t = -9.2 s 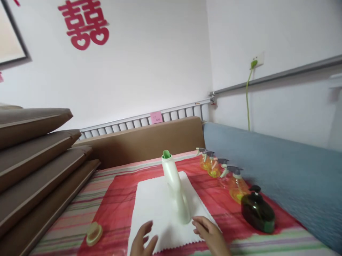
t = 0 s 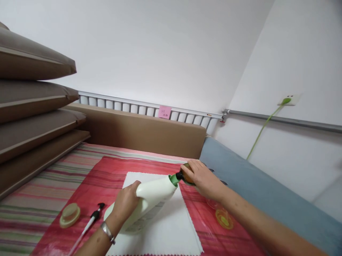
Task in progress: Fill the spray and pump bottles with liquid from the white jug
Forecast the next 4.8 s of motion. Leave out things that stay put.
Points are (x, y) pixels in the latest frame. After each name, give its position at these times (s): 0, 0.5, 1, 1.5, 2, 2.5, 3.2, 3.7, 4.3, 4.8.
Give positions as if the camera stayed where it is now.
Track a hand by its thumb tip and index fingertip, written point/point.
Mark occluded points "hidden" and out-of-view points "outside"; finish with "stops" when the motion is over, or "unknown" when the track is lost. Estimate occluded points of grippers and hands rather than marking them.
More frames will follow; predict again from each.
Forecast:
white jug with green spout: (145, 201) (146, 201) (147, 202) (145, 202) (142, 202) (138, 205) (134, 197) (138, 193) stops
dark green bottle: (190, 174) (189, 172) (190, 170) (188, 168) (188, 168) (184, 173) (186, 238) (173, 249) outside outside
black pump head with tube: (96, 213) (96, 213) (96, 213) (96, 213) (96, 213) (96, 213) (96, 213) (98, 210) (86, 202) (111, 200)
left hand: (135, 194)/(140, 188) (134, 193)/(140, 188) (135, 195)/(141, 189) (133, 197)/(139, 191) (131, 202)/(138, 195) (128, 204)/(134, 196) (122, 194)/(125, 187) (102, 209)/(101, 202) (92, 206)/(89, 200) (117, 208)/(108, 195)
right hand: (197, 178)/(182, 170) (197, 177)/(180, 168) (193, 177)/(180, 170) (188, 177)/(175, 169) (172, 184)/(163, 177) (189, 180)/(173, 173) (185, 243)/(189, 213) unknown

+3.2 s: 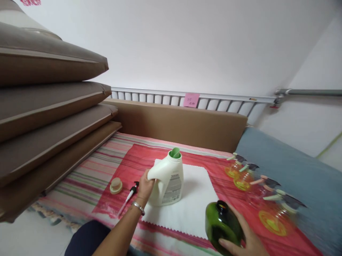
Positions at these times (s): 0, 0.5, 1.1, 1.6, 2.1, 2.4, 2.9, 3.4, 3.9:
dark green bottle: (223, 228) (208, 233) (190, 241) (173, 234) (175, 226) stops
black pump head with tube: (134, 189) (135, 186) (127, 178) (150, 179) (166, 201) (165, 201) (168, 199) (165, 199) (165, 201)
left hand: (155, 176)/(157, 171) (139, 186)/(137, 180) (132, 182)/(129, 177) (158, 186)/(148, 174) (172, 213)/(168, 191) (172, 211)/(171, 195) (163, 201)/(152, 175) (168, 206)/(159, 180) (173, 214)/(165, 183)

